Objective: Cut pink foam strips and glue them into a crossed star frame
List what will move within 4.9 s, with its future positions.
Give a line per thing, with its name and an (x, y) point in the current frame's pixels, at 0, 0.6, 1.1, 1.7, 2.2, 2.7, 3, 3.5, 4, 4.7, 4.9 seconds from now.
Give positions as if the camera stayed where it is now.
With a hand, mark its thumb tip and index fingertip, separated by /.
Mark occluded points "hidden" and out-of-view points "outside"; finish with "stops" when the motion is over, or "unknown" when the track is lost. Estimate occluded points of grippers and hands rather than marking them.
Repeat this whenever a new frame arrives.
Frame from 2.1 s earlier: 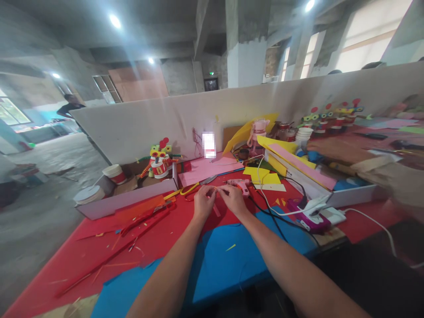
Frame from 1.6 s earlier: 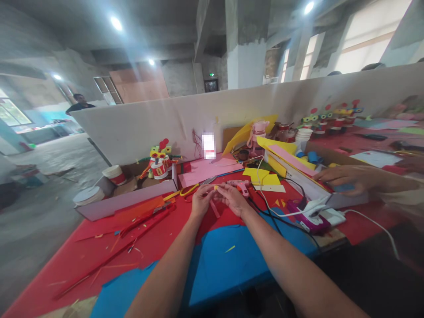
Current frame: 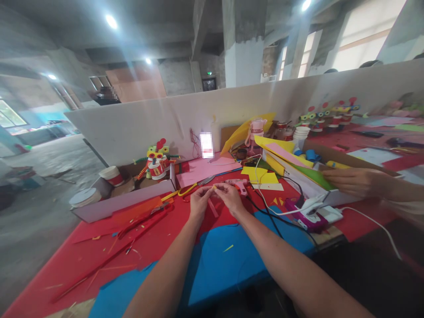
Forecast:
left hand: (214, 189)/(214, 188) (212, 191)/(216, 186) (209, 195)/(221, 183) (210, 194)/(222, 180) (210, 194)/(221, 181) (208, 192)/(213, 184) (210, 192)/(211, 196) (208, 188)/(206, 196) (214, 190)/(213, 188) (212, 188)/(212, 193) (211, 187)/(212, 192)
right hand: (214, 188)/(213, 187) (215, 188)/(215, 187) (222, 184)/(223, 183) (222, 183)/(222, 182) (221, 183)/(221, 182) (220, 182)/(221, 180) (219, 182)/(220, 181) (216, 186)/(217, 186) (214, 190)/(216, 188) stops

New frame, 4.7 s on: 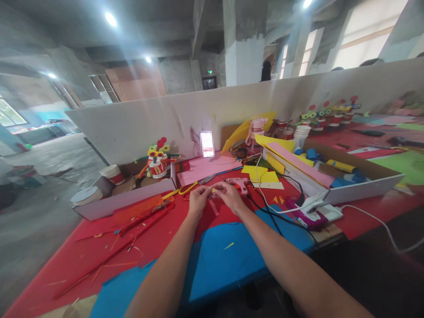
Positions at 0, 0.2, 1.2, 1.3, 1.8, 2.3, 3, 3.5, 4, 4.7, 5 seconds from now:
pink hot glue gun: (239, 183) (239, 183) (239, 183) (239, 183) (239, 183) (239, 183) (239, 183) (239, 183) (238, 182) (237, 174) (238, 171)
right hand: (213, 191)/(213, 188) (214, 190)/(213, 187) (215, 188)/(216, 187) (215, 188)/(216, 186) (214, 189)/(215, 188) (213, 190)/(214, 190) (212, 191)/(213, 193) (215, 188)/(215, 190) (244, 191)/(243, 185) (243, 185)/(244, 178) (239, 179)/(241, 179)

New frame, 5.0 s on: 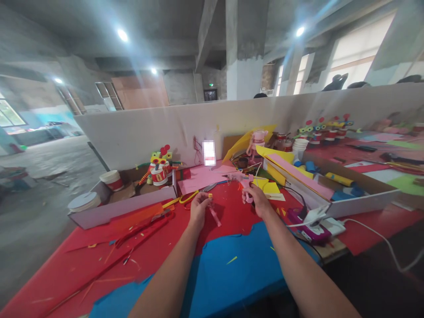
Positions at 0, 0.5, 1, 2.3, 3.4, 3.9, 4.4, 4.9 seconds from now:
pink hot glue gun: (241, 180) (232, 185) (231, 187) (230, 189) (229, 188) (256, 173) (232, 196) (231, 199)
left hand: (213, 199)/(209, 197) (212, 198)/(207, 196) (210, 195)/(206, 196) (209, 195)/(205, 195) (207, 198)/(202, 196) (212, 197)/(208, 197) (205, 193)/(206, 192) (219, 200)/(221, 199)
right hand: (242, 189)/(244, 189) (231, 190)/(230, 195) (229, 191)/(227, 198) (229, 193)/(228, 201) (237, 193)/(230, 186) (253, 179)/(255, 177) (233, 195)/(231, 193) (231, 198)/(228, 194)

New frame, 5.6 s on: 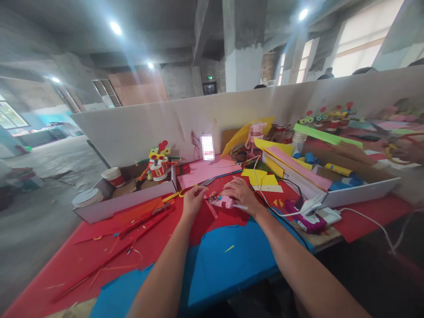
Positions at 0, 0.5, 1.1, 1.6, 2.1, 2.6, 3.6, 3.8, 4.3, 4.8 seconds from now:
pink hot glue gun: (223, 201) (223, 203) (222, 204) (222, 204) (224, 202) (225, 201) (228, 194) (226, 198) (227, 197) (231, 189)
left hand: (206, 189)/(207, 190) (210, 192)/(212, 193) (211, 191)/(212, 195) (210, 189)/(209, 192) (216, 197)/(220, 199) (217, 197)/(222, 200) (213, 193)/(216, 194) (216, 194)/(221, 192) (217, 194)/(220, 198) (211, 189)/(214, 191)
right hand: (225, 200)/(220, 196) (223, 201)/(218, 197) (222, 203)/(218, 198) (220, 204)/(218, 199) (223, 199)/(220, 197) (223, 197)/(221, 196) (226, 193)/(225, 190) (223, 198)/(223, 194) (223, 197)/(223, 194) (232, 186)/(229, 186)

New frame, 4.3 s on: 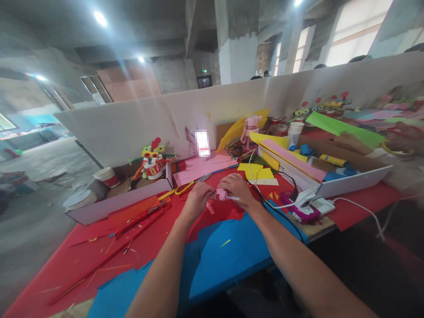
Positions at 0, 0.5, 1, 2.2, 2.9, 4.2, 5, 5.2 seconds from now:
pink hot glue gun: (221, 193) (225, 185) (225, 173) (231, 182) stops
long pink foam strip: (209, 207) (209, 207) (209, 207) (209, 207) (209, 207) (205, 206) (203, 203) (202, 202)
left hand: (212, 191)/(215, 194) (206, 186)/(208, 187) (209, 188)/(209, 190) (215, 192)/(215, 191) (218, 193)/(219, 193) (207, 186)/(208, 186) (205, 197)/(202, 195) (209, 191)/(206, 191)
right hand: (218, 193)/(218, 190) (227, 182)/(224, 182) (227, 179)/(230, 176) (218, 191)/(219, 193) (218, 191)/(217, 190) (273, 304)/(269, 308) (219, 182)/(219, 188) (218, 184)/(214, 186)

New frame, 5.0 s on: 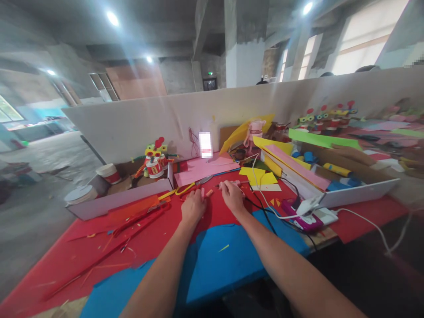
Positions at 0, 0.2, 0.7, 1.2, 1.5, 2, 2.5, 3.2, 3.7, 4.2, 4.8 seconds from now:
left hand: (207, 199)/(203, 198) (211, 193)/(207, 193) (195, 183)/(193, 187) (198, 178)/(196, 180) (193, 180)/(192, 180) (184, 180)/(184, 180) unknown
right hand: (222, 185)/(221, 191) (220, 187)/(216, 189) (213, 189)/(215, 197) (214, 192)/(214, 195) (211, 193)/(214, 199) (211, 194)/(214, 200) (211, 193)/(214, 200) (211, 194)/(214, 200) (210, 195)/(214, 201) (209, 196)/(213, 202) (237, 190)/(239, 183)

